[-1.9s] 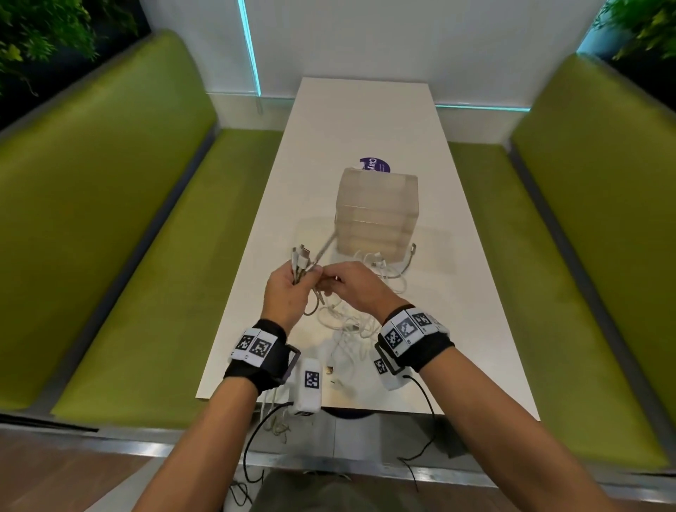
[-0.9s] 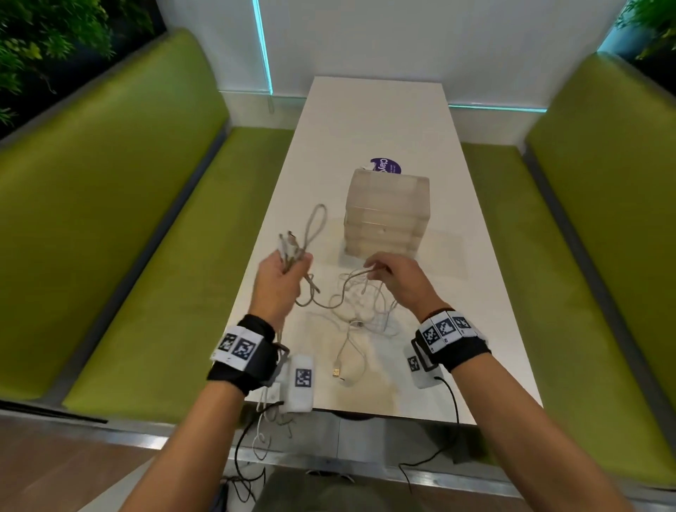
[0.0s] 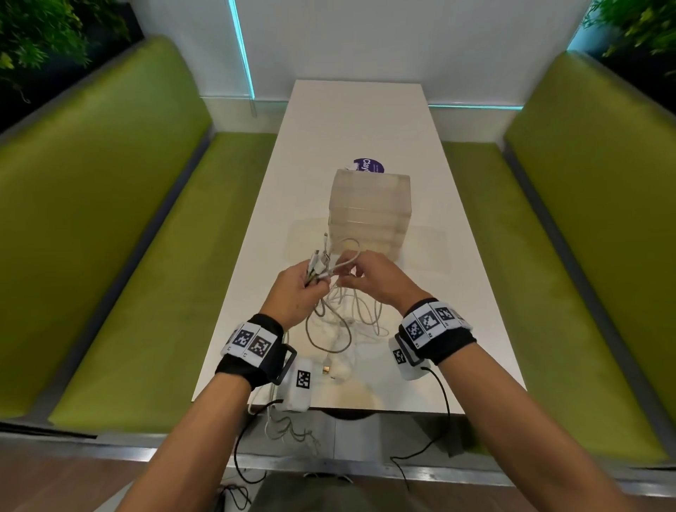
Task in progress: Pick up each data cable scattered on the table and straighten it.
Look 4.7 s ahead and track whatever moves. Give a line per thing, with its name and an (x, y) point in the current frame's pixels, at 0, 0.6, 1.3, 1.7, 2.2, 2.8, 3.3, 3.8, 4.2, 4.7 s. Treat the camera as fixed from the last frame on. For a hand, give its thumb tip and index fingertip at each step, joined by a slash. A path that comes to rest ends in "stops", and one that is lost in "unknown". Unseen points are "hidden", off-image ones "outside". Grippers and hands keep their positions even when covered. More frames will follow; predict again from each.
bundle of white data cables: (319, 272) (286, 279) (303, 304) (290, 302) (279, 297) (267, 289) (276, 288) (309, 288) (299, 284) (283, 283)
tangle of white data cables: (357, 311) (357, 311) (357, 311) (357, 311) (357, 311) (357, 311) (362, 301) (379, 303) (377, 298) (363, 300)
left hand: (325, 278)/(323, 284) (297, 281)/(287, 290) (316, 293)/(315, 288) (297, 282)/(300, 298) (285, 276)/(289, 289) (275, 270)/(276, 284) (290, 282)/(287, 287) (324, 278)/(328, 283) (307, 277)/(314, 284) (273, 257)/(293, 281)
right hand: (337, 281)/(336, 274) (357, 264)/(349, 245) (313, 319)/(309, 280) (316, 311)/(321, 312) (328, 416)/(321, 402) (355, 394)/(340, 381) (343, 326)/(343, 330) (324, 290)/(336, 286) (311, 297)/(323, 295) (302, 322)/(304, 335)

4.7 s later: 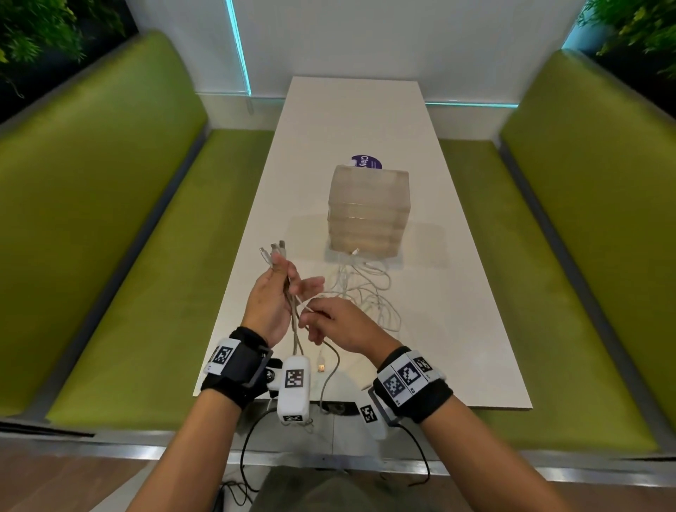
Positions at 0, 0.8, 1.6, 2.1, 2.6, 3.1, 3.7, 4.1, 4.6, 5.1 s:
bundle of white data cables: (285, 277) (264, 267) (269, 255) (311, 288) (285, 281) (267, 279) (283, 280) (285, 277) (292, 273) (297, 274)
tangle of white data cables: (364, 293) (346, 293) (356, 321) (356, 326) (356, 308) (357, 318) (357, 318) (349, 309) (348, 293) (337, 321)
left hand: (275, 251)/(295, 275) (282, 263)/(280, 266) (281, 241)/(292, 256) (326, 291)/(322, 310) (304, 279)/(305, 287) (284, 271)/(288, 281) (300, 274)/(302, 284) (297, 278)/(304, 280) (300, 266)/(311, 268) (305, 266)/(316, 261)
right hand: (303, 316)/(306, 329) (362, 265)/(352, 278) (349, 279)/(348, 288) (324, 281)/(309, 265) (341, 331)/(344, 342) (353, 423)/(339, 406) (371, 289)/(374, 287) (350, 297)/(353, 297) (360, 256)/(351, 260) (321, 286)/(316, 289)

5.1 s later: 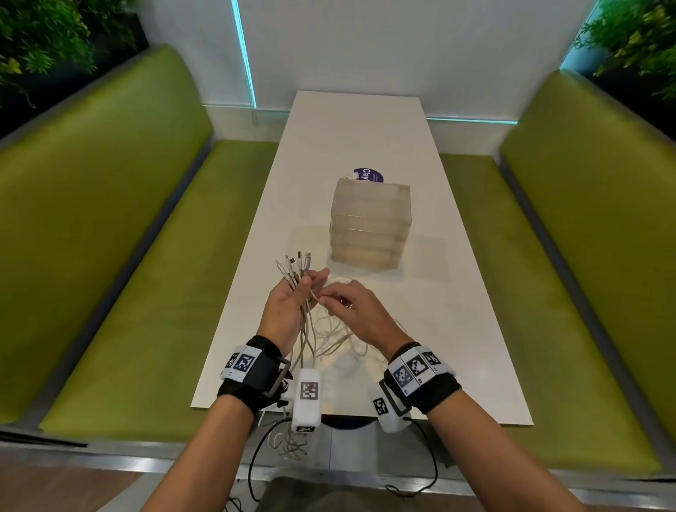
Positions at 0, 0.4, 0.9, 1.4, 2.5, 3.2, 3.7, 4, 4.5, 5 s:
bundle of white data cables: (299, 285) (291, 281) (218, 262) (270, 283) (251, 264) (288, 268) (220, 263) (309, 280) (266, 275) (241, 272)
tangle of white data cables: (338, 334) (335, 334) (336, 305) (333, 315) (344, 302) (337, 305) (352, 301) (341, 304) (334, 308) (348, 310)
left hand: (306, 277)/(317, 273) (296, 273)/(306, 275) (226, 248)/(237, 253) (280, 260)/(286, 273) (258, 248)/(268, 266) (308, 263)/(303, 274) (239, 254)/(231, 270) (330, 275)/(321, 291) (282, 271)/(278, 283) (258, 268)/(249, 279)
right hand: (322, 298)/(317, 301) (318, 299)/(315, 309) (359, 275)/(357, 290) (329, 281)/(327, 297) (363, 278)/(359, 277) (350, 281)/(351, 280) (372, 272)/(370, 276) (343, 275)/(334, 271) (351, 286)/(351, 278) (369, 286)/(361, 282)

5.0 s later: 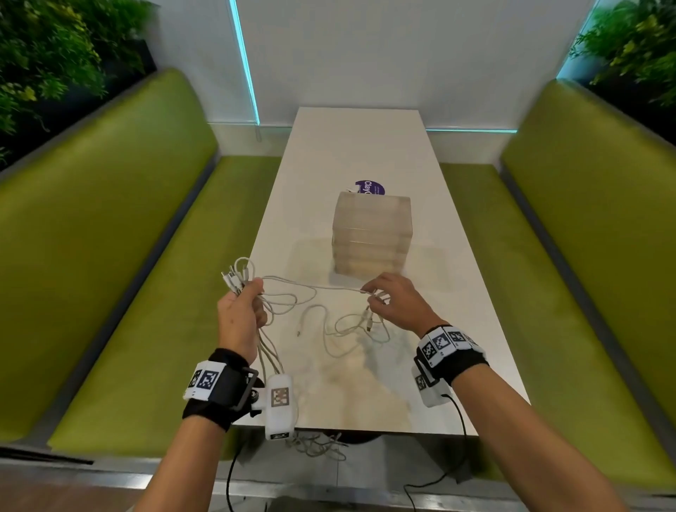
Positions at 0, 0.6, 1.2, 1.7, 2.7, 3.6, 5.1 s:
bundle of white data cables: (244, 287) (231, 286) (231, 286) (286, 301) (266, 306) (272, 301) (275, 304)
tangle of white data cables: (351, 323) (343, 330) (348, 336) (378, 308) stops
left hand: (261, 283)/(252, 294) (247, 285)/(246, 291) (247, 282)/(241, 293) (303, 306)/(298, 314) (277, 294)/(280, 308) (281, 291)/(284, 306) (282, 296)/(300, 298)
right hand: (371, 298)/(363, 294) (364, 301)/(366, 299) (387, 297)/(382, 298) (324, 330)/(313, 289) (337, 349)/(339, 353) (360, 425)/(352, 431) (288, 310)/(293, 320)

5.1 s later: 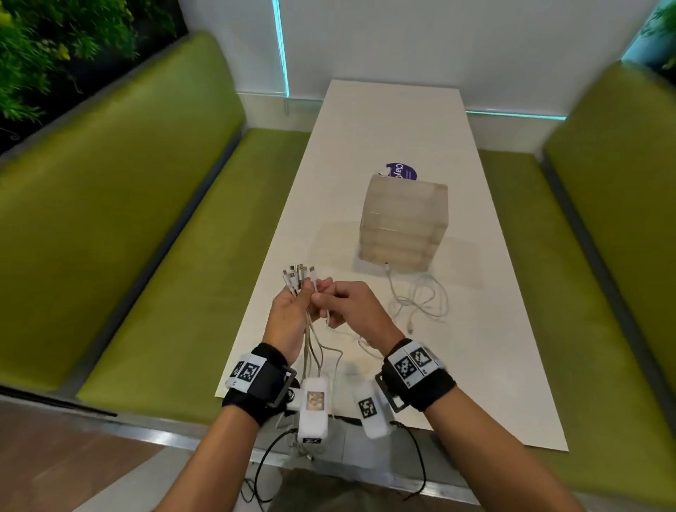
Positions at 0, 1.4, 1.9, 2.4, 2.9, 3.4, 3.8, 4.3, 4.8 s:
bundle of white data cables: (301, 289) (320, 294) (247, 281) (332, 287) (260, 280) (242, 282) (221, 285) (303, 297) (312, 308)
tangle of white data cables: (418, 300) (420, 331) hidden hidden hidden hidden hidden hidden hidden
left hand: (309, 281)/(327, 285) (332, 280)/(341, 297) (255, 261)/(265, 280) (350, 278)/(347, 295) (277, 272)/(271, 287) (256, 273)/(250, 287) (233, 276)/(231, 290) (317, 299)/(309, 311) (332, 296)/(335, 313)
right hand: (314, 296)/(319, 307) (345, 306)/(354, 327) (407, 281)/(402, 295) (354, 280)/(356, 287) (386, 303)/(387, 297) (409, 292)/(392, 285) (434, 282)/(425, 291) (388, 338)/(383, 340) (351, 425)/(349, 419)

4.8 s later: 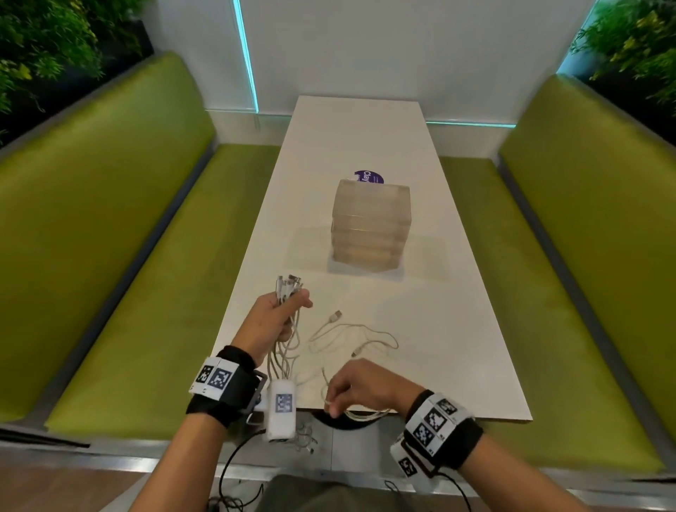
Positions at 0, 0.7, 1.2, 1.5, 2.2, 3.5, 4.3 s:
bundle of white data cables: (286, 302) (296, 309) (294, 308) (249, 300) (261, 299) (279, 302) (263, 281)
short white USB cable: (354, 331) (354, 331) (354, 331) (354, 331) (370, 330) (309, 342) (322, 364)
left hand: (305, 289)/(309, 306) (315, 300)/(318, 317) (313, 303)/(319, 297) (262, 289)/(273, 295) (274, 294)/(280, 298) (286, 294)/(295, 295) (266, 270)/(281, 265)
right hand: (330, 412)/(328, 407) (331, 451)/(352, 450) (308, 329)/(324, 317) (343, 436)/(326, 421) (329, 336)/(329, 331) (309, 350)/(309, 354) (334, 414)/(317, 416)

